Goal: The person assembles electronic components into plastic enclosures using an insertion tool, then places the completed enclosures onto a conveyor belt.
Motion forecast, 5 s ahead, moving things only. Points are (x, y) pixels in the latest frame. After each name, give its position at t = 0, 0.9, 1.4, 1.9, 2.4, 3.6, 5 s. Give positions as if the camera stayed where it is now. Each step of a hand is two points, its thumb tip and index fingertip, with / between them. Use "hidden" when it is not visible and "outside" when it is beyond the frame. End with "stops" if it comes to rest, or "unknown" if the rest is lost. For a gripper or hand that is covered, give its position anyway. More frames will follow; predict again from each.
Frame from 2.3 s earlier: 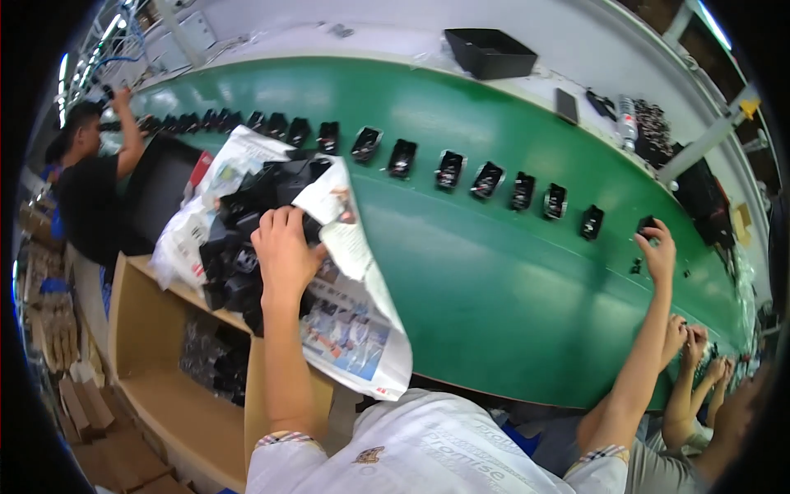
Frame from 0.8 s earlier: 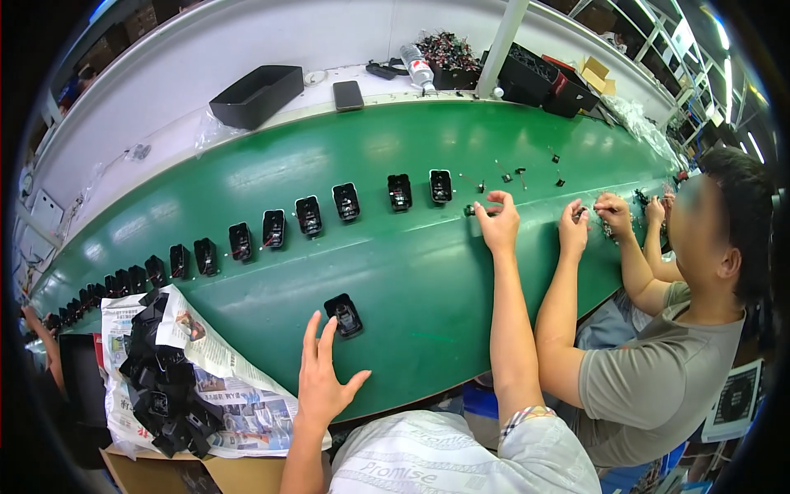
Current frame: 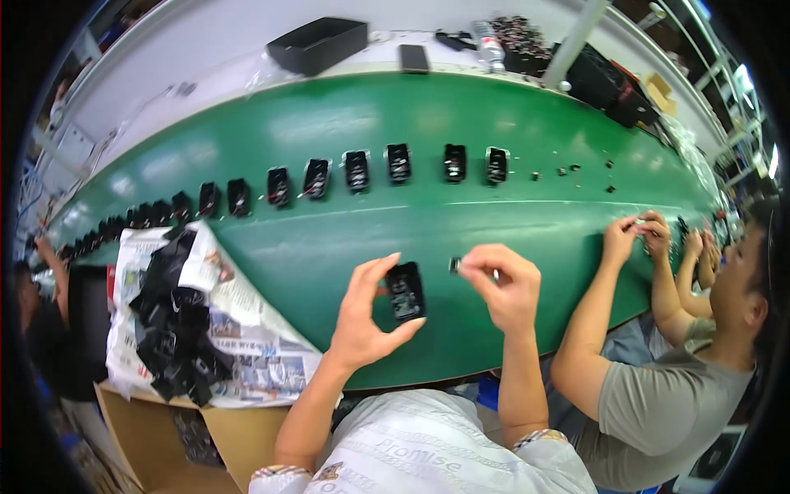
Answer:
black plastic enclosure: (405, 291) (410, 315) (404, 313) (405, 320) (415, 317) (545, 172) (513, 171)
small wired electronic component: (457, 264) (413, 315) (408, 324) (407, 332) hidden hidden hidden
left hand: (415, 322)/(391, 257) (425, 348)/(399, 265) (424, 346)/(394, 262) (416, 363)/(400, 272) (433, 346)/(416, 277) (199, 268)/(192, 266) (430, 325)/(408, 271)
right hand: (465, 265)/(470, 256) (421, 318)/(425, 310) (417, 320)/(429, 314) (413, 335)/(421, 326) (442, 358)/(428, 333) (532, 182)/(542, 177) (547, 207)/(543, 203)

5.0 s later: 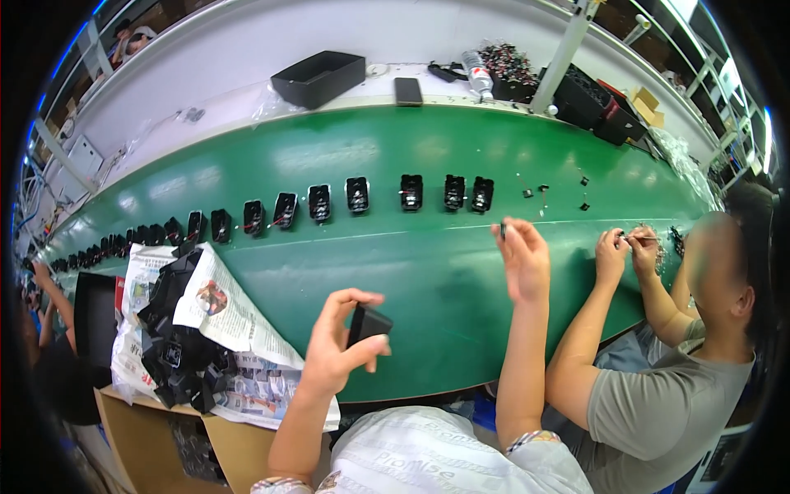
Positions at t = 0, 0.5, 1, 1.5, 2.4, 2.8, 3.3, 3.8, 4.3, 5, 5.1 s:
black plastic enclosure: (368, 329) (402, 327) (402, 336) (404, 340) (406, 333) (410, 339) (418, 350) (392, 343) (419, 341) (485, 236) (504, 201)
small wired electronic component: (504, 230) (426, 324) (415, 348) (414, 349) (409, 348) hidden hidden hidden hidden hidden hidden
left hand: (384, 338)/(369, 290) (424, 364)/(397, 278) (423, 365)/(400, 289) (425, 375)/(397, 285) (421, 388)/(405, 283) (430, 386)/(409, 288) (437, 386)/(433, 297) (423, 381)/(402, 299) (442, 361)/(417, 306) (318, 319)/(291, 282) (236, 277)/(217, 256)
right hand: (512, 229)/(509, 226) (428, 331)/(433, 321) (413, 348)/(433, 340) (412, 340)/(430, 339) (407, 345)/(425, 351) (419, 343)/(436, 351) (439, 341)/(451, 347) (421, 360)/(416, 343) (449, 353)/(417, 331) (484, 266)/(490, 244) (504, 225)/(513, 208)

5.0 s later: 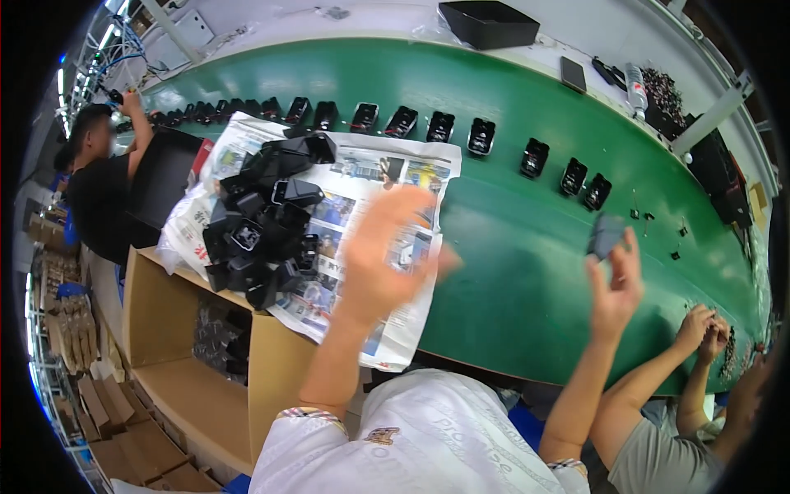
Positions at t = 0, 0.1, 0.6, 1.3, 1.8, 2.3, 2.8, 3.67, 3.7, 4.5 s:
black plastic enclosure: (606, 236) (626, 211) (631, 216) (617, 208) stops
black plastic enclosure: hidden hidden hidden (480, 264) (515, 295) (542, 299) (545, 302) (561, 293) (570, 284) (627, 216)
small wired electronic component: (634, 214) (634, 213) (632, 212) (631, 211) (643, 222) (596, 304) (591, 304) hidden hidden hidden
left hand: (430, 249)/(418, 200) (347, 178)/(334, 150) (314, 142)/(307, 136) (466, 246)/(487, 238) (507, 279)/(526, 265) (533, 281)/(548, 265) (540, 293)/(546, 266) (560, 309)/(542, 260) (552, 300)/(535, 254) (318, 203)/(293, 171)
right hand: (590, 264)/(600, 246) (615, 235)/(627, 223) (612, 232)/(621, 223) (622, 211)/(628, 202) (635, 217)/(638, 216) (553, 326)/(561, 322) (544, 316)/(555, 314) (547, 330)/(565, 301) (556, 320)/(574, 293) (625, 234)/(631, 219)

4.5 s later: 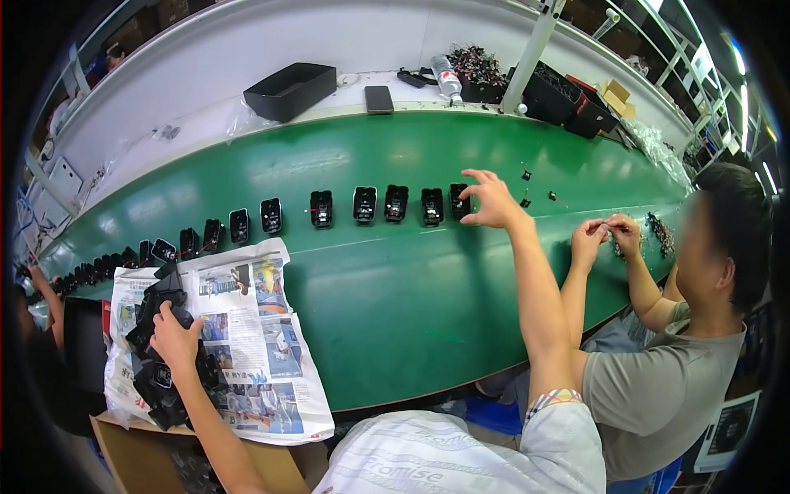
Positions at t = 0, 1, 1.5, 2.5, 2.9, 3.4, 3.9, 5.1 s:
black plastic enclosure: hidden (369, 330) (384, 338) (384, 340) (413, 311) (496, 182) (481, 192) (465, 195)
small wired electronic component: hidden (451, 275) (401, 345) hidden hidden hidden hidden hidden
small wired electronic component: (525, 203) (525, 203) (525, 203) (525, 203) (525, 203) hidden hidden (416, 327)
left hand: (196, 323)/(168, 305) (390, 371)/(358, 293) (414, 374)/(378, 295) (420, 365)/(393, 293) (261, 358)/(236, 331) (191, 347)/(170, 332) (196, 350)/(179, 335) (403, 360)/(372, 303)
right hand: (468, 218)/(467, 202) (458, 274)/(458, 263) (412, 348)/(417, 345) (422, 375)/(405, 349) (452, 311)/(417, 297) (489, 195)/(495, 186) (478, 213)/(484, 198) (429, 322)/(429, 307)

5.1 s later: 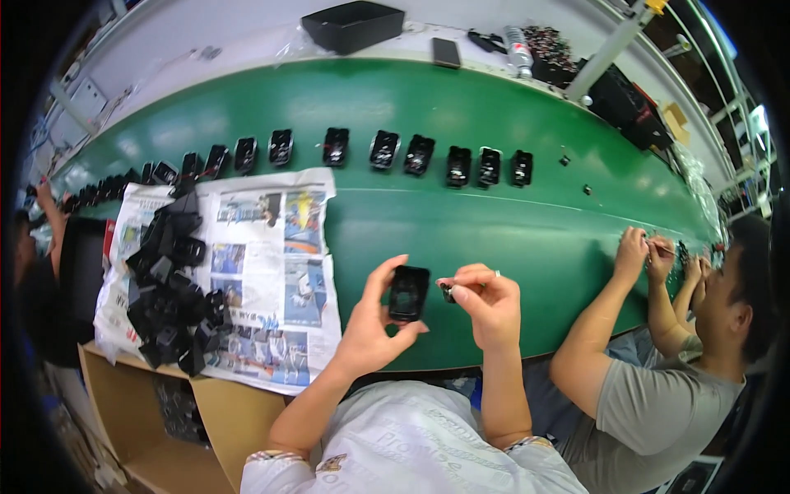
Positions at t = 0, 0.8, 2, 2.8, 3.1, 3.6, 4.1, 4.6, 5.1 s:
black plastic enclosure: (409, 293) (413, 304) (436, 322) (522, 224) (536, 183) stops
black plastic enclosure: hidden hidden hidden hidden hidden hidden hidden (334, 286) (449, 292)
small wired electronic component: (448, 293) (411, 325) hidden hidden hidden hidden hidden hidden hidden
small wired electronic component: (564, 161) (564, 161) (564, 161) (564, 161) (564, 161) (564, 161) (551, 154) (573, 168) (496, 287)
left hand: (420, 326)/(400, 258) (427, 333)/(403, 270) (458, 358)/(445, 275) (294, 277)/(264, 248) (211, 275)/(199, 256) (214, 238)/(206, 225) (215, 262)/(202, 242) (307, 246)/(330, 245) (460, 323)/(445, 256)
right hand: (457, 291)/(459, 275) (433, 325)/(446, 326) (454, 348)/(451, 338) (525, 251)/(525, 243) (523, 195)/(532, 186) (530, 197)/(530, 180) (534, 156)/(545, 158) (564, 166)/(561, 158) (485, 289)/(487, 278)

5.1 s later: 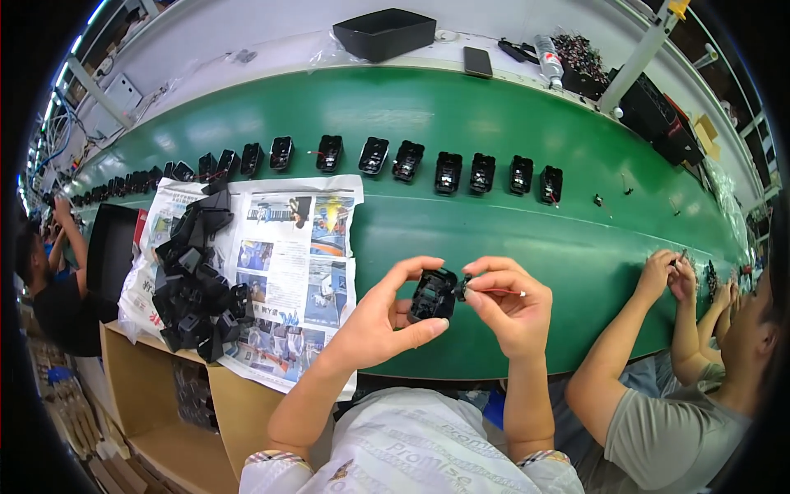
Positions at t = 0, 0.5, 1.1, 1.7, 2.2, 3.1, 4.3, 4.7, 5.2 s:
black plastic enclosure: (433, 295) (429, 312) (432, 329) (436, 318) (454, 313) (452, 338) (574, 187) stops
black plastic enclosure: hidden hidden hidden hidden hidden hidden (265, 303) (370, 302) (422, 304)
small wired electronic component: (463, 290) (453, 323) (445, 320) hidden hidden hidden hidden hidden hidden
left hand: (440, 327)/(434, 259) (430, 345)/(429, 274) (426, 363)/(433, 296) (422, 308)/(446, 290) (428, 282)/(415, 294) (423, 296)/(419, 308) (273, 305)/(265, 301) (388, 309)/(375, 272) (424, 345)/(413, 277)
right hand: (470, 295)/(473, 284) (464, 323)/(468, 317) (457, 326)/(463, 324) (451, 367)/(452, 321) (466, 338)/(443, 310) (456, 342)/(428, 329) (605, 201)/(605, 186) (596, 198)/(599, 198) (593, 202)/(603, 192)

